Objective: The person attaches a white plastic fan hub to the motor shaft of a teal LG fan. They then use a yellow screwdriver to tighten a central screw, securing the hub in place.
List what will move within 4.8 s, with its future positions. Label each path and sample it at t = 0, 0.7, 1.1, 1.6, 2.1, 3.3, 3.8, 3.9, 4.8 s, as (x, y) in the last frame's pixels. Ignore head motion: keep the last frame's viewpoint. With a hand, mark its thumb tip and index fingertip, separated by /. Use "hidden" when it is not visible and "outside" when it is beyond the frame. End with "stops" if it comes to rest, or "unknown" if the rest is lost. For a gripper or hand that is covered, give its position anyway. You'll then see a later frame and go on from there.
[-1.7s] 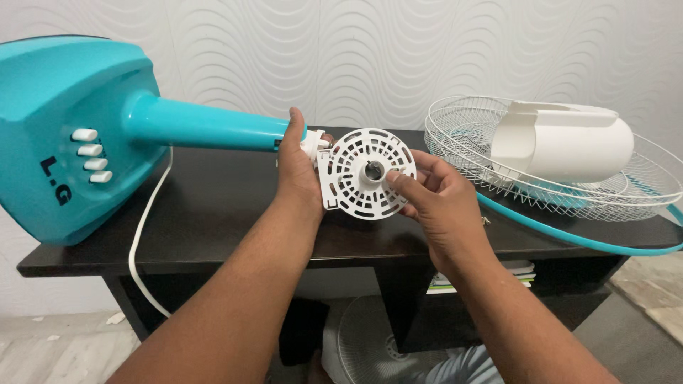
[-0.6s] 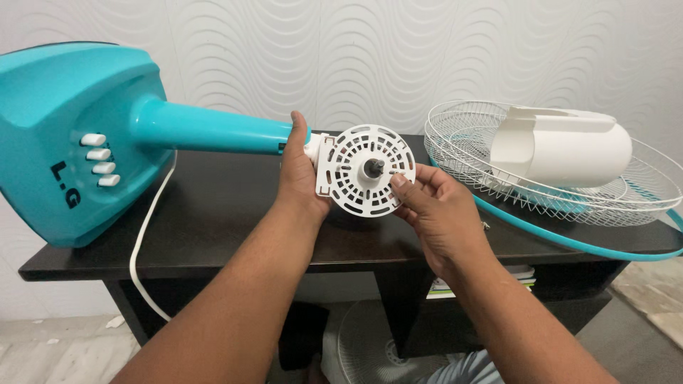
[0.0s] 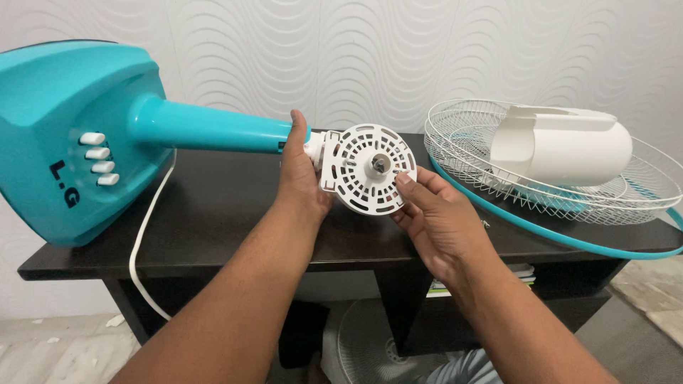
left hand: (291, 111)/(331, 128) (293, 110)/(328, 127) (294, 111)/(328, 129) (292, 110)/(325, 135) (289, 109)/(320, 136) stops
right hand: (400, 175)/(395, 169) (398, 177)/(401, 171) (396, 177)/(401, 173) (398, 172)/(405, 164) (395, 171)/(404, 166) (670, 38)/(644, 57) outside/(662, 56) (680, 47)/(652, 61) (447, 226)/(446, 212)

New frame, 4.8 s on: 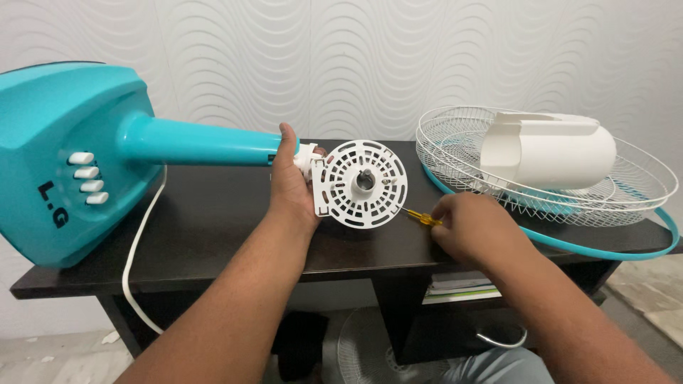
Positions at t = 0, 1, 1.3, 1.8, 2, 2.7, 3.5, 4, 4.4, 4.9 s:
yellow screwdriver: (429, 221) (436, 183) (434, 180) (436, 184) (432, 185) (431, 183) (421, 189) (422, 179) (415, 185) (417, 183)
right hand: (439, 230)/(437, 216) (429, 187)/(440, 182) (424, 186)/(436, 179) (420, 184)/(437, 180) (416, 177)/(431, 174) (407, 184)/(412, 171) (412, 200)/(425, 176) (407, 181)/(435, 192) (407, 203)/(423, 184) (403, 189)/(428, 179)

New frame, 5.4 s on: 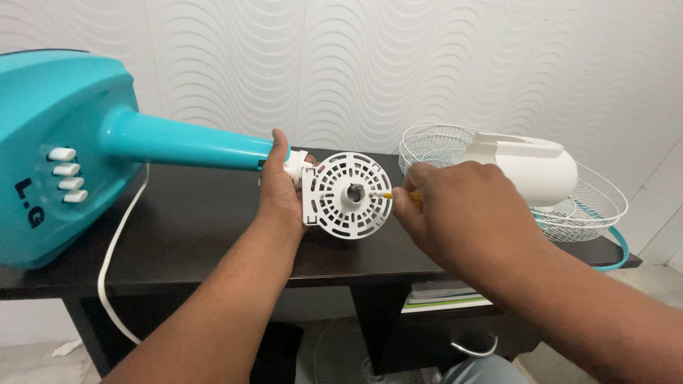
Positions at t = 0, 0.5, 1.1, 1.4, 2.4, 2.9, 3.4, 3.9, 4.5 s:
right hand: (396, 202)/(424, 205) (385, 188)/(414, 194) (388, 192)/(418, 187) (402, 205)/(419, 183) (400, 200)/(427, 205) (406, 208)/(419, 201) (399, 207)/(410, 195) (396, 198)/(409, 192) (396, 193)/(422, 195)

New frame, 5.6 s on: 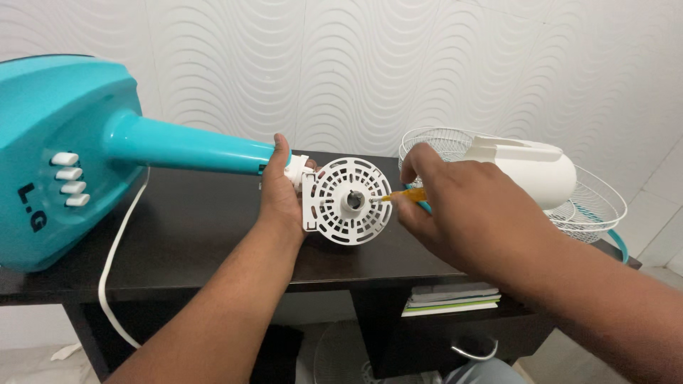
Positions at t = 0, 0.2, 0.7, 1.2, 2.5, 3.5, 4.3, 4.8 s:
teal LG fan body: (104, 142) (104, 139) (112, 138) (110, 140) (109, 140) (106, 125) (108, 149) (106, 146)
yellow screwdriver: (413, 194) (412, 189) (415, 191) (409, 221) (400, 208) (408, 221) (401, 211) (408, 211)
left hand: (274, 133)/(298, 159) (276, 133)/(297, 157) (286, 135)/(304, 161) (291, 137)/(307, 162) (289, 139)/(308, 166) (298, 138)/(306, 159) (286, 141)/(306, 164) (286, 140)/(308, 165)
right hand: (398, 207)/(419, 189) (403, 206)/(423, 186) (403, 207)/(429, 191) (409, 237)/(426, 220) (400, 210)/(433, 221) (393, 228)/(418, 225) (403, 216)/(431, 230) (406, 227)/(416, 213)

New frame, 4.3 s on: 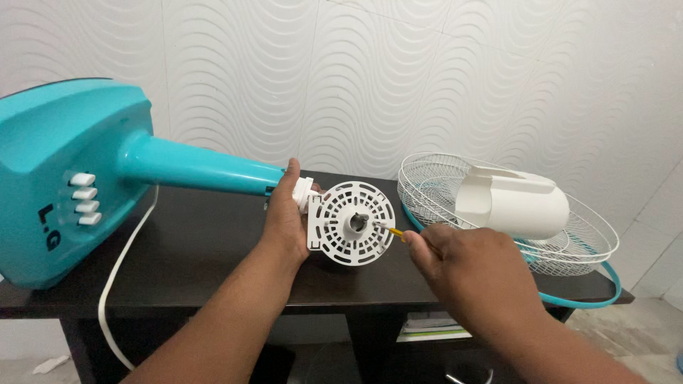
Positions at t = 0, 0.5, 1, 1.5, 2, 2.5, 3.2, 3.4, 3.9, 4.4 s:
yellow screwdriver: (401, 235) (409, 235) (402, 228) (400, 225) (395, 223) (392, 225) (398, 223) (403, 222) (393, 224) (394, 226)
right hand: (403, 240)/(430, 255) (407, 251)/(416, 237) (404, 242)/(406, 227) (398, 231)/(415, 242) (396, 232)/(428, 234) (404, 222)/(419, 241) (395, 235)/(421, 234) (394, 231)/(422, 242) (408, 236)/(414, 231) (405, 234)/(416, 241)

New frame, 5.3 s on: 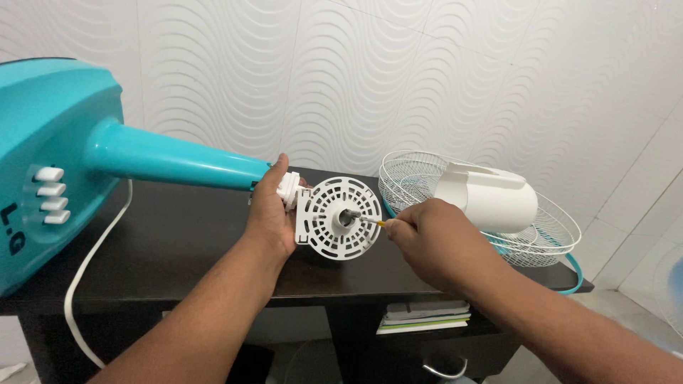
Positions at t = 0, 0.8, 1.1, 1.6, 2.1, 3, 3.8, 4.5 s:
yellow screwdriver: (383, 224) (390, 230) (391, 229) (392, 232) (376, 231) (382, 248) (408, 257) (379, 242)
left hand: (283, 154)/(294, 177) (282, 158)/(294, 180) (281, 159)/(294, 181) (283, 159)/(295, 181) (285, 160)/(297, 184) (286, 153)/(301, 175) (281, 155)/(295, 179) (255, 153)/(280, 177)
right hand: (385, 224)/(405, 253) (379, 237)/(384, 232) (380, 239)/(392, 230) (382, 243)/(384, 224) (388, 250)/(379, 230) (383, 252)/(385, 242) (422, 270)/(413, 247) (372, 254)/(381, 215)

